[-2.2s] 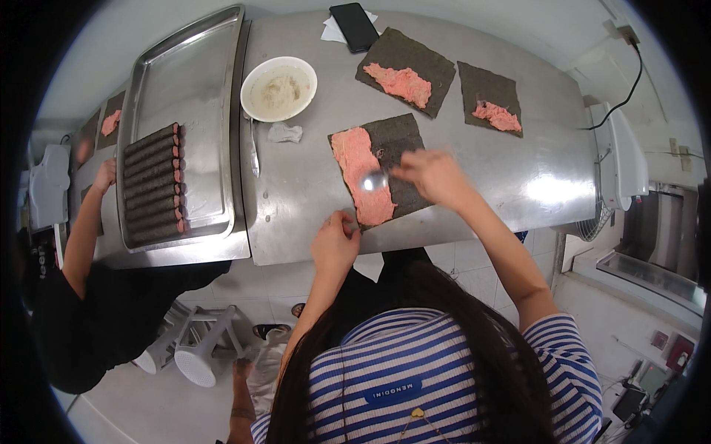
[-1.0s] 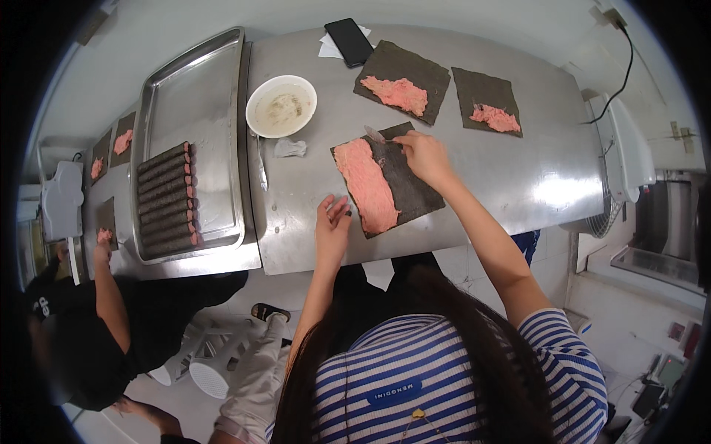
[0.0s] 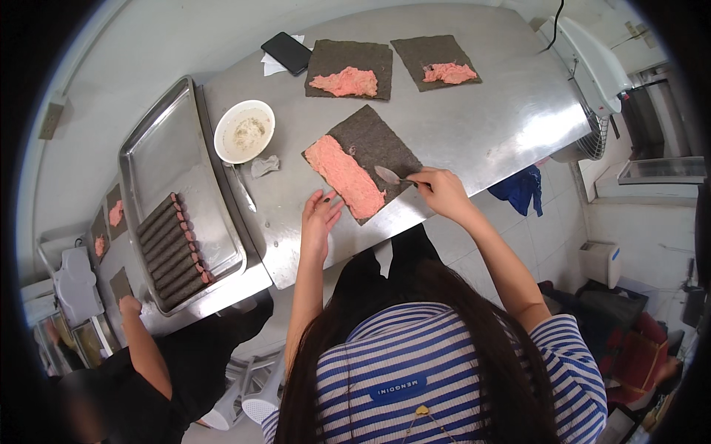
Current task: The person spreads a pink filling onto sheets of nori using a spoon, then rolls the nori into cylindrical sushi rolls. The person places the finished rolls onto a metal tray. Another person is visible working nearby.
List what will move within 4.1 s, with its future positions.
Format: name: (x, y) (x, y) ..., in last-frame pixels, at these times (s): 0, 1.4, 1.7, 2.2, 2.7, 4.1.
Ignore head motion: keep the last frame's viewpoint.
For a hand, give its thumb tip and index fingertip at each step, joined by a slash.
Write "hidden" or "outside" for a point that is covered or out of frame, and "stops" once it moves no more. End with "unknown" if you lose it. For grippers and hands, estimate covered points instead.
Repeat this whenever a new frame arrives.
metal spoon: (400, 180) (351, 145) (341, 155) (343, 145) (343, 144) (384, 193)
left hand: (326, 199)/(323, 190) (310, 181)/(308, 175) (309, 179)/(308, 173) (308, 180)/(308, 173) (303, 186)/(312, 178) (317, 208)/(331, 198)
right hand: (422, 185)/(410, 180) (368, 151)/(361, 144) (356, 171)/(352, 162) (361, 159)/(354, 152) (365, 152)/(358, 147) (396, 171)/(382, 176)

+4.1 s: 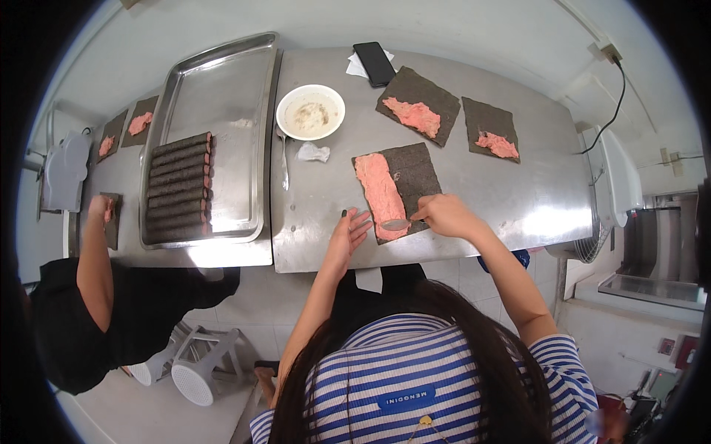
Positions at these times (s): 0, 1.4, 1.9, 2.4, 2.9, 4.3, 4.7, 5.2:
metal spoon: (408, 223) (404, 236) (396, 251) (409, 227) (422, 229) (408, 235) (394, 248) (429, 225)
left hand: (345, 211)/(357, 209) (349, 209)/(362, 210) (346, 206)/(361, 209) (354, 211)/(365, 213) (372, 241)/(366, 219) (360, 230)/(361, 212) (356, 221)/(362, 212) (369, 243)/(367, 220)
right hand: (427, 209)/(412, 208) (425, 249)/(414, 240) (417, 259)/(406, 252) (428, 235)/(421, 227) (439, 237)/(431, 231) (434, 233)/(417, 229) (418, 258)/(407, 248) (443, 238)/(437, 227)

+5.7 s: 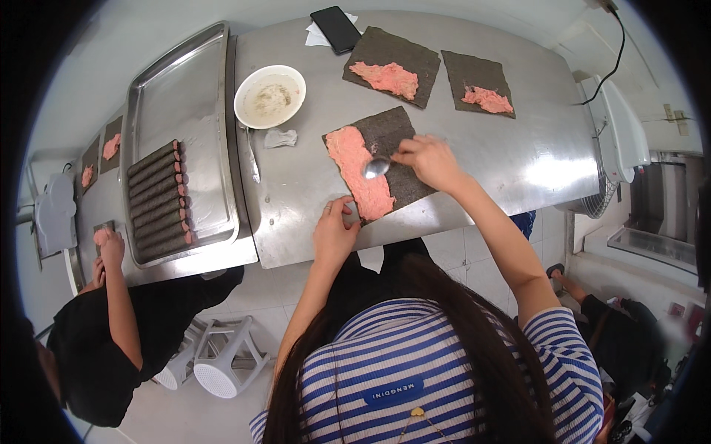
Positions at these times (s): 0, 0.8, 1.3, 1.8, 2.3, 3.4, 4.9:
metal spoon: (388, 162) (389, 181) (423, 199) (392, 180) (392, 147) (385, 142) (366, 115)
left hand: (356, 225)/(351, 201) (344, 206)/(337, 182) (343, 203)/(336, 179) (342, 200)/(337, 180) (343, 196)/(336, 177) (344, 196)/(338, 179) (332, 201)/(328, 185)
right hand: (409, 162)/(397, 159) (415, 181)/(400, 178) (445, 207)/(432, 199) (417, 185)/(401, 179) (418, 152)/(402, 145) (410, 147)/(399, 142) (378, 117)/(372, 114)

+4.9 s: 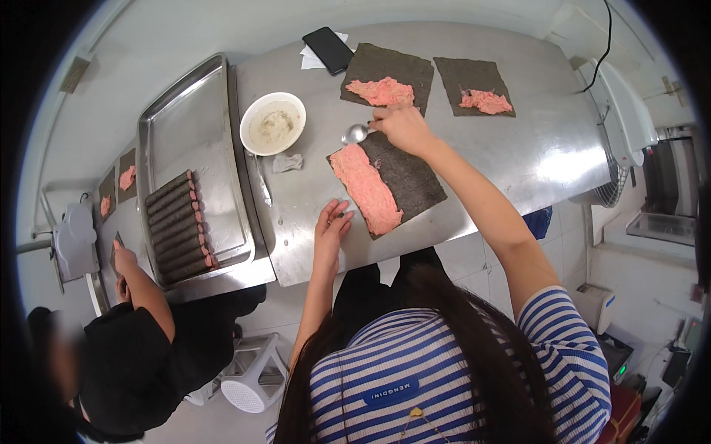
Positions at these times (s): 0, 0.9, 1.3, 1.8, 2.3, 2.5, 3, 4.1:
metal spoon: (367, 130) (383, 156) (410, 202) (423, 227) (405, 187) (406, 203) (396, 192) (394, 190)
left hand: (342, 216)/(337, 201) (347, 213)/(347, 203) (347, 211)/(348, 200) (350, 211)/(352, 201) (347, 218)/(350, 209) (348, 219)/(351, 209) (345, 211)/(350, 201) (328, 202)/(337, 194)
right hand: (379, 130)/(373, 128) (405, 158)/(393, 156) (432, 205)/(419, 201) (441, 235)/(434, 231) (428, 198)/(417, 186) (433, 220)/(418, 205) (423, 213)/(409, 195) (421, 198)/(410, 190)

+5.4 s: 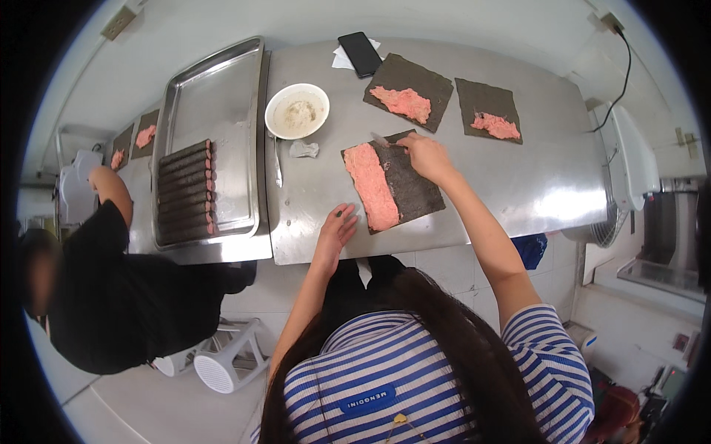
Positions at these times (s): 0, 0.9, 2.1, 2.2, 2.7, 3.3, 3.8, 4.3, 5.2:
metal spoon: (389, 143) (400, 201) (440, 137) (443, 143) stops
nori sheet with pink filling: (393, 180) (393, 180) (391, 180) (388, 179) (397, 174) (403, 172) (404, 171) (404, 173) (392, 199)
left hand: (341, 212)/(344, 205) (340, 193)/(348, 191) (338, 178)/(349, 183) (342, 178)/(351, 183) (361, 176)/(358, 170) (373, 174)/(367, 160) (366, 175)/(381, 164) (371, 170)/(383, 165) (348, 214)/(357, 202)
right hand: (413, 151)/(400, 146) (411, 227)/(410, 210) (445, 152)/(450, 143) (407, 187)/(417, 177) (390, 224)/(395, 223) (375, 217)/(379, 196) (383, 208)/(391, 188) (387, 201)/(392, 182) (398, 233)/(400, 222)

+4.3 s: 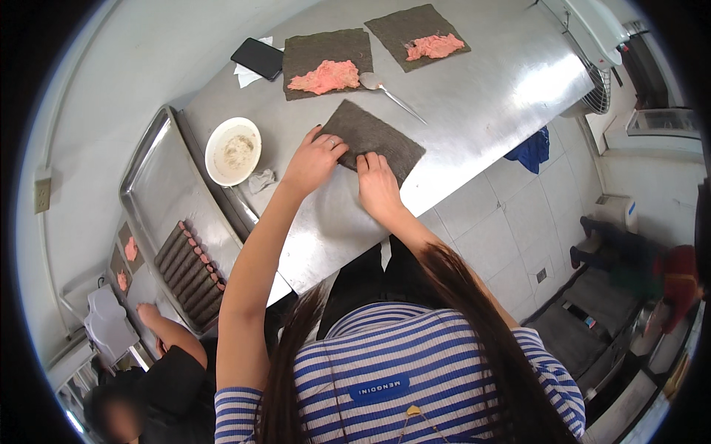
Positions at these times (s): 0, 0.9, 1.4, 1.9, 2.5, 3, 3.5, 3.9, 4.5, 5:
nori sheet with pink filling: (368, 144) (370, 177) stops
left hand: (334, 160)/(343, 149) (336, 213)/(338, 199) (334, 213)/(336, 199) (333, 209)/(330, 185) (340, 208)/(345, 189) (341, 207)/(343, 192) (342, 203)/(342, 188) (340, 205)/(340, 191) (333, 210)/(333, 194) (331, 207)/(333, 193)
right hand: (366, 180)/(361, 160) (393, 206)/(389, 195) (407, 203)/(406, 195) (371, 207)/(363, 193) (369, 204)/(366, 193) (409, 195)/(406, 187) (374, 196)/(370, 185) (411, 193)/(409, 185) (368, 199)/(358, 189) (401, 192)/(396, 185)

